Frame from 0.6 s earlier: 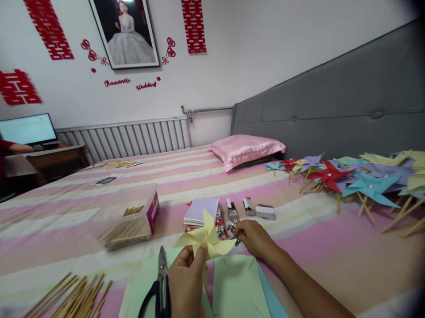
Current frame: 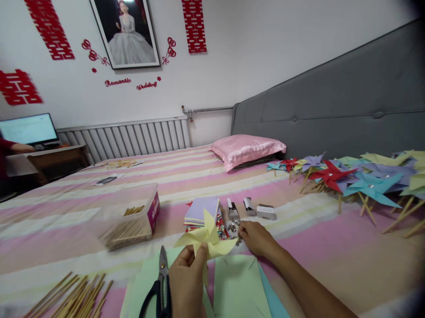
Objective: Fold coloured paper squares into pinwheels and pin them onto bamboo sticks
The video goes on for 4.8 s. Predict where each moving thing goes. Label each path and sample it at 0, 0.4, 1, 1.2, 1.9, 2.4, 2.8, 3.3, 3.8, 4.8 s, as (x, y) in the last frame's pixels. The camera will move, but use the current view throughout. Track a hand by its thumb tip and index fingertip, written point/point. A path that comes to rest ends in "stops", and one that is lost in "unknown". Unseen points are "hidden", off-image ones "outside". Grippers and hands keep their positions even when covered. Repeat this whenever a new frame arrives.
silver thumbtack: hidden hidden hidden hidden hidden hidden (242, 231) (236, 222) (215, 253) (214, 246)
right hand: (244, 232)/(241, 238) (243, 226)/(237, 229) (248, 227)/(244, 229) (248, 226)/(243, 226) (246, 230)/(241, 234) (247, 229)/(241, 232) (249, 231)/(241, 232) (240, 224)/(235, 225) (220, 251)/(215, 256) (218, 245)/(218, 248)

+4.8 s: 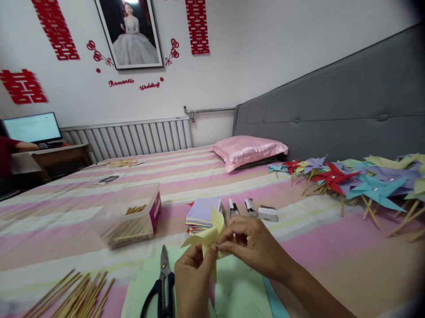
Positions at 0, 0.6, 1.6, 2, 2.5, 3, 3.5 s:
left hand: (220, 244)/(217, 242) (221, 243)/(219, 240) (221, 244)/(218, 242) (220, 243)/(220, 241) (218, 244)/(219, 242) (221, 244)/(221, 243) (222, 246)/(221, 251)
right hand: (220, 244)/(221, 248) (220, 243)/(220, 247) (222, 245)/(213, 237) stops

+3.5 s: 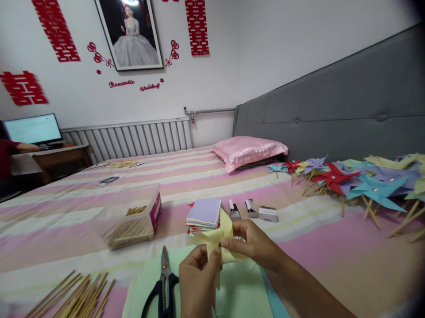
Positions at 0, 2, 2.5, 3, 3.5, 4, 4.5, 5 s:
yellow paper pinwheel: (219, 240) (234, 216) (233, 216) (232, 220) (244, 226) (270, 218) (251, 247) (240, 248)
bamboo stick: hidden hidden hidden hidden (199, 233) (236, 228) (216, 235) (217, 243)
right hand: (221, 245)/(213, 235) (234, 214)/(233, 213) (234, 215)/(233, 214) (233, 219)/(227, 215) (246, 227)/(241, 223) (275, 212)/(270, 214) (255, 241)/(252, 241) (248, 241)/(242, 241)

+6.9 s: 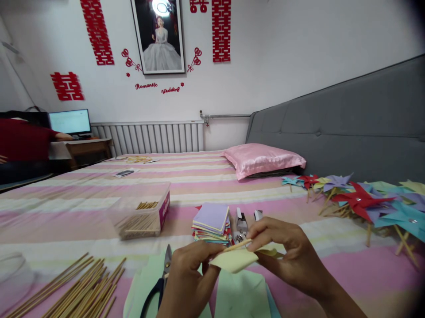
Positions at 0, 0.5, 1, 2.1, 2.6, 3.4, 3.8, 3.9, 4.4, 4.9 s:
yellow paper pinwheel: (242, 256) (242, 256) (242, 255) (251, 232) (244, 213) (243, 211) (242, 210) (241, 210) (243, 211) (244, 213)
bamboo stick: (225, 251) (225, 251) (225, 252) (226, 249) (232, 243) stops
left hand: (215, 259)/(229, 253) (215, 259)/(230, 253) (216, 261)/(231, 255) (228, 252)/(235, 258) (233, 250)/(238, 258) (232, 249)/(237, 253) stops
right hand: (252, 253)/(249, 252) (252, 253)/(252, 252) (253, 252)/(252, 251) (253, 235)/(255, 229) (267, 215)/(255, 209) (258, 222)/(256, 224) (260, 218)/(256, 216) (257, 221)/(254, 220) (243, 232)/(242, 232) (272, 208)/(267, 202)

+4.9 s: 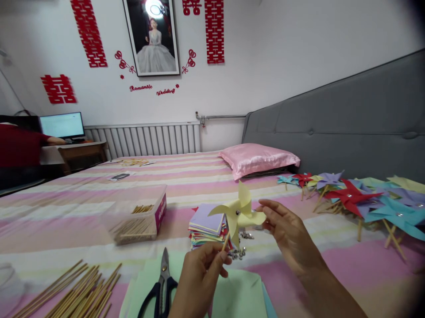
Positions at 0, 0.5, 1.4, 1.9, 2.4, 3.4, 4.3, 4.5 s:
yellow paper pinwheel: (238, 214) (233, 209) (240, 215) (230, 208) (243, 215) (249, 218) stops
silver thumbtack: (238, 213) (233, 209) (241, 215) (230, 208) (243, 215) (248, 220) (251, 216) (249, 215)
bamboo stick: (225, 244) (223, 242) (228, 244) (221, 241) (230, 245) (235, 249) stops
left hand: (227, 249)/(232, 255) (226, 248)/(230, 253) (229, 252)/(234, 258) (225, 248)/(229, 252) (232, 253)/(237, 257) (238, 259)/(244, 263) (237, 265)/(241, 273) (236, 265)/(242, 274)
right hand: (264, 209)/(260, 203) (247, 223)/(248, 221) (265, 209)/(263, 209) (245, 224)/(248, 228) (251, 218)/(246, 210) (250, 217)/(245, 214) (254, 214)/(250, 211) (254, 214)/(248, 212)

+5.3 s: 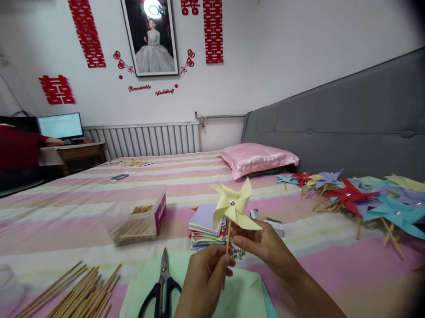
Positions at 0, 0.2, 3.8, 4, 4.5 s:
yellow paper pinwheel: (232, 203) (228, 209) (325, 173) (320, 176) (319, 175)
bamboo stick: (227, 248) (227, 249) (314, 192) stops
right hand: (233, 239)/(231, 230) (229, 244)/(226, 240) (303, 199)/(306, 198) (303, 199)/(306, 197) (275, 183)/(275, 181)

